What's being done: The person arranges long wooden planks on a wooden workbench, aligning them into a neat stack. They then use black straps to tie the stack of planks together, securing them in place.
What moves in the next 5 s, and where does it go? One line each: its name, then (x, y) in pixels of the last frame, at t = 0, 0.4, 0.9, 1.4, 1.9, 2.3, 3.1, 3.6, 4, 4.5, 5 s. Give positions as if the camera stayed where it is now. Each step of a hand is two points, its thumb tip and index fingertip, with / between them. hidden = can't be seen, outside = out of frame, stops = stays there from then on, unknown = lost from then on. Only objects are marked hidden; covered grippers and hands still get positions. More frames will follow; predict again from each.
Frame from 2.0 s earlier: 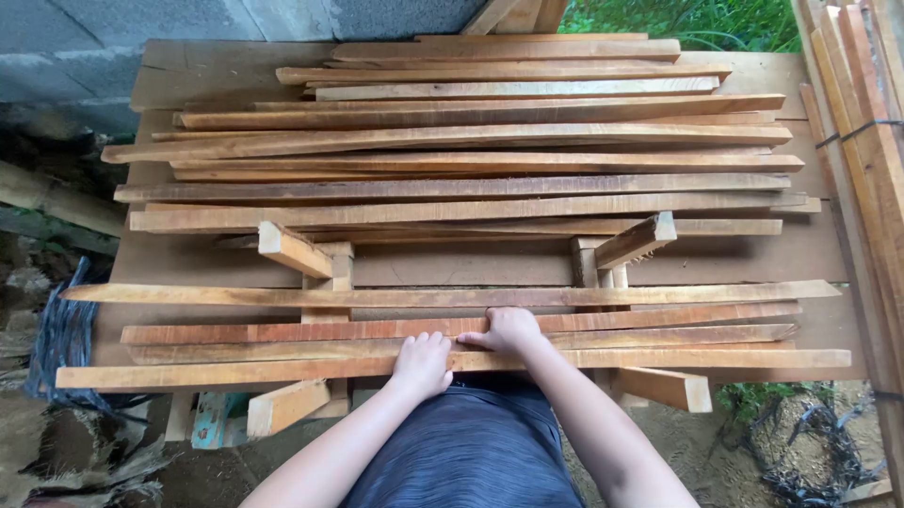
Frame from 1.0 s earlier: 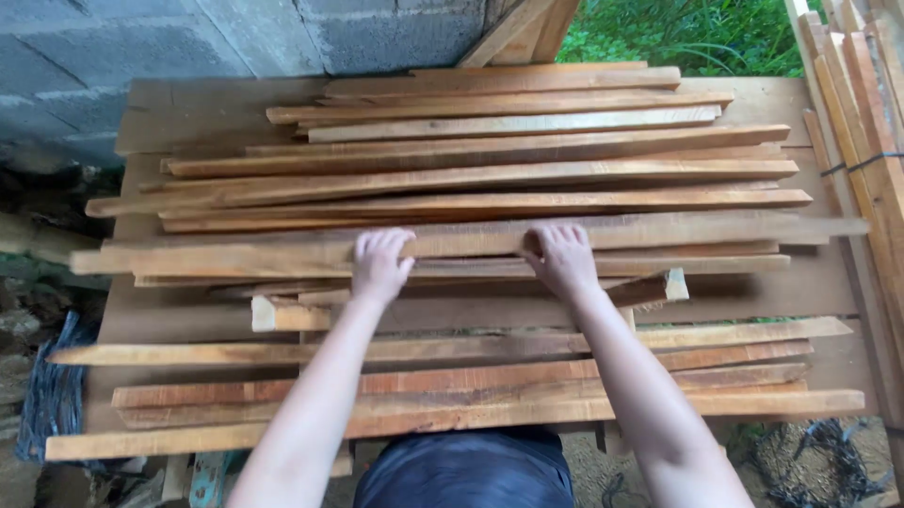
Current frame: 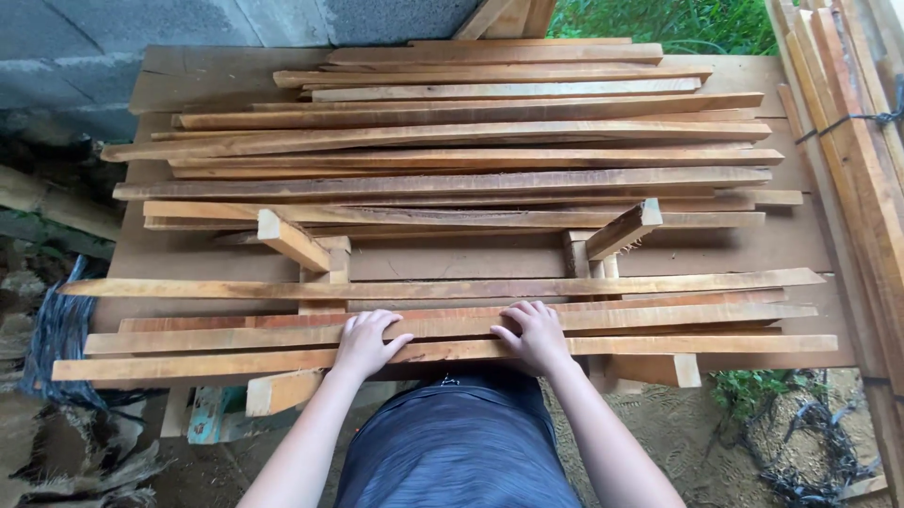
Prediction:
long yellowish wooden plank: (452, 326) (460, 330) (466, 330) (461, 330) (459, 325) (460, 329) (470, 330) stops
long orange-brown wooden plank: (476, 157) (476, 157) (476, 157) (476, 157) (476, 157) (476, 157) (476, 157) (476, 157) (491, 166) (501, 169) (470, 298)
left hand: (406, 339)/(400, 321) (442, 352)/(426, 305) (446, 356)/(429, 310) (446, 356)/(429, 311) (445, 357)/(428, 313) (444, 356)/(428, 308) (439, 362)/(439, 322) (452, 321)/(438, 317) (433, 165)/(424, 155) (417, 173)/(407, 153) (421, 312)/(418, 285)
right hand: (496, 330)/(503, 315) (481, 346)/(488, 320) (475, 343)/(487, 316) (473, 336)/(486, 327) (470, 335)/(472, 315) (466, 340)/(470, 321) (446, 324)/(481, 321) (450, 302)/(460, 295) (482, 165)/(495, 143) (513, 171)/(517, 144) (531, 309)/(536, 280)

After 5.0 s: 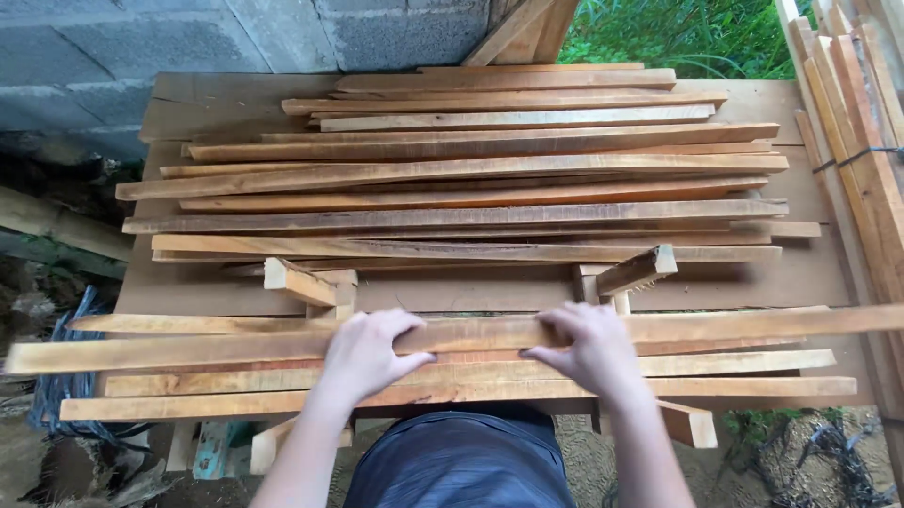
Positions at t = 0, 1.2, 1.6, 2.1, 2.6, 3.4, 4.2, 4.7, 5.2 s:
left hand: (423, 358)/(420, 329) (427, 374)/(406, 344) (428, 374)/(417, 340) (425, 377)/(413, 340) (427, 372)/(419, 343) (424, 370)/(420, 343) (434, 387)/(422, 342) (440, 397)/(424, 342) (431, 413)/(421, 334)
right hand: (534, 353)/(539, 323) (499, 355)/(511, 343) (498, 356)/(511, 339) (493, 363)/(505, 340) (491, 357)/(499, 342) (486, 353)/(490, 343) (476, 360)/(496, 345) (463, 368)/(496, 357) (480, 414)/(482, 333)

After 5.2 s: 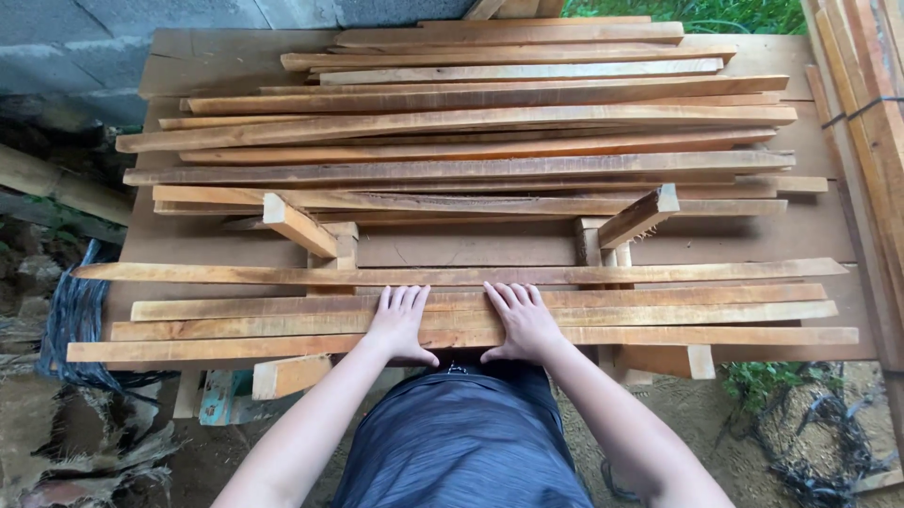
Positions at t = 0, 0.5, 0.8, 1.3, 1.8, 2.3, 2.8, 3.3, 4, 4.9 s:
long plank with dark purplish face: (459, 168) (459, 168) (459, 168) (459, 168) (459, 168) (454, 156) (464, 170) (480, 212) (456, 337) (457, 343)
left hand: (436, 363)/(426, 288) (425, 348)/(426, 289) (424, 347)/(426, 289) (427, 350)/(427, 290) (447, 330)/(420, 303) (448, 161)/(440, 145) (438, 191)/(438, 175) (441, 232)/(446, 206) (447, 354)/(443, 331) (442, 360)/(444, 333)
right hand: (484, 363)/(486, 285) (496, 355)/(490, 287) (497, 352)/(490, 286) (497, 350)/(489, 286) (481, 298)/(487, 272) (495, 154)/(506, 134) (505, 189)/(510, 170) (549, 232)/(550, 208) (513, 339)/(519, 327) (522, 356)/(522, 329)

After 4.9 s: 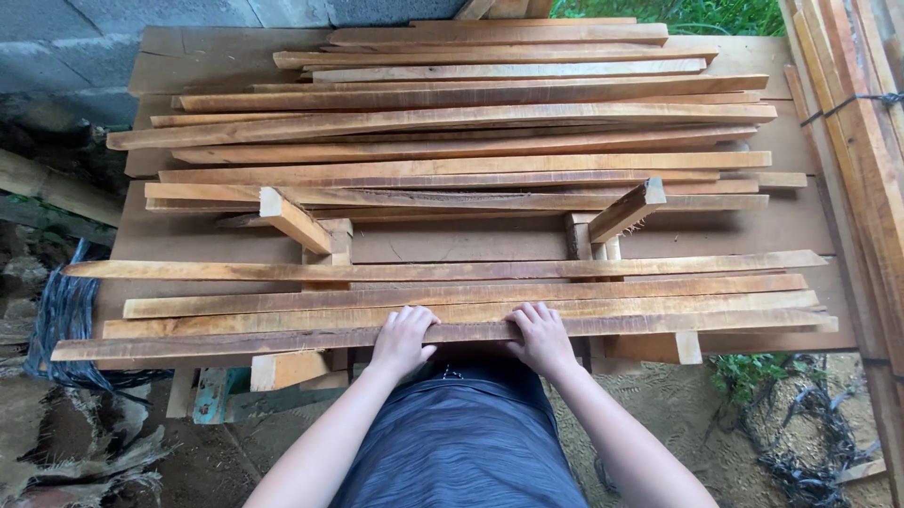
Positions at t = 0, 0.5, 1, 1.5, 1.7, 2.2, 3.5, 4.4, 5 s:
left hand: (431, 352)/(434, 324) (431, 349)/(432, 320) (441, 347)/(436, 324) (459, 312)/(435, 286) (461, 304)/(437, 294) (456, 301)/(437, 296) (451, 349)/(452, 322) (449, 288)/(445, 285) (404, 203)/(390, 191)
right hand: (510, 346)/(510, 320) (502, 345)/(503, 315) (492, 342)/(498, 318) (496, 351)/(496, 323) (482, 348)/(491, 323) (484, 343)/(490, 323) (459, 321)/(482, 293) (472, 268)/(476, 261) (496, 197)/(510, 185)

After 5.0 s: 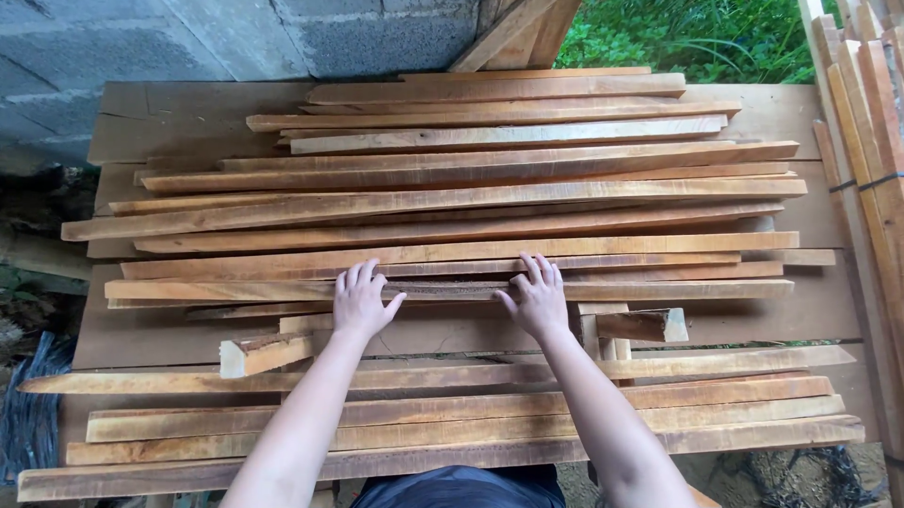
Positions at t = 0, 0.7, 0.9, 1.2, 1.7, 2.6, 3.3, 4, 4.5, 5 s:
shorter pale cream wooden plank: (449, 267) (444, 269) (448, 277) (446, 290) (459, 311) (458, 438) (459, 429) (458, 433) (461, 438) (465, 446)
left hand: (399, 299)/(383, 285) (399, 297)/(384, 274) (397, 292)/(389, 271) (391, 298)/(388, 281) (388, 345)/(386, 306) (420, 463)/(403, 429) (458, 461)/(431, 400) (447, 475)/(430, 414) (443, 478)/(428, 415) (452, 490)/(429, 409)
right hand: (498, 295)/(513, 280) (490, 288)/(510, 268) (495, 290)/(508, 271) (502, 302)/(505, 285) (529, 338)/(554, 302) (495, 450)/(509, 427) (476, 444)/(492, 420) (474, 448)/(491, 419) (468, 457)/(484, 433) (464, 450)/(482, 436)

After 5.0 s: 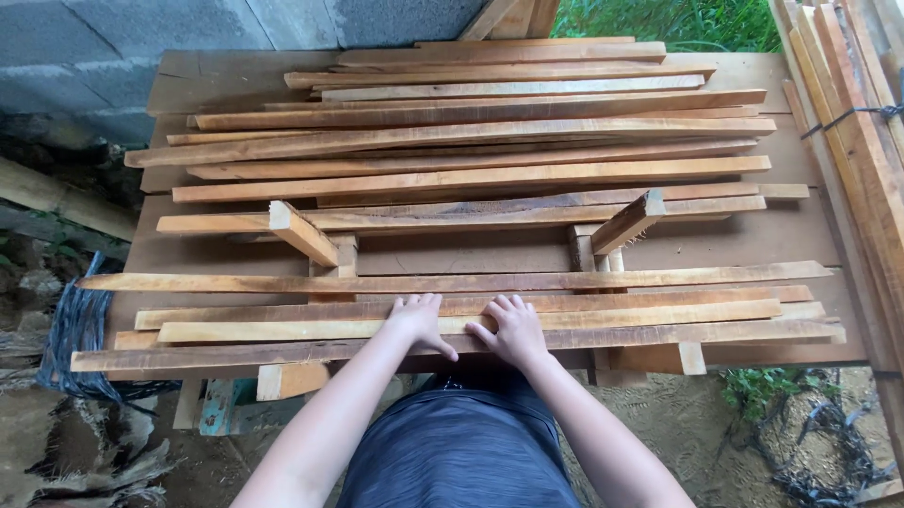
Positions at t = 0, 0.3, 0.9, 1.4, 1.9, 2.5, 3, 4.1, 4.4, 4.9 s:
left hand: (458, 356)/(438, 298) (451, 359)/(449, 304) (446, 354)/(444, 314) (449, 354)/(446, 313) (439, 351)/(443, 311) (447, 352)/(445, 313) (449, 296)/(442, 294) (453, 302)/(433, 284) (454, 316)/(433, 291) (457, 298)/(437, 293)
right hand: (470, 324)/(486, 314) (472, 321)/(488, 311) (466, 318)/(487, 314) (459, 322)/(485, 295) (449, 320)/(483, 311) (451, 319)/(477, 312) (472, 278)/(482, 264) (480, 288)/(497, 282) (480, 296)/(488, 275) (482, 312)/(489, 292)

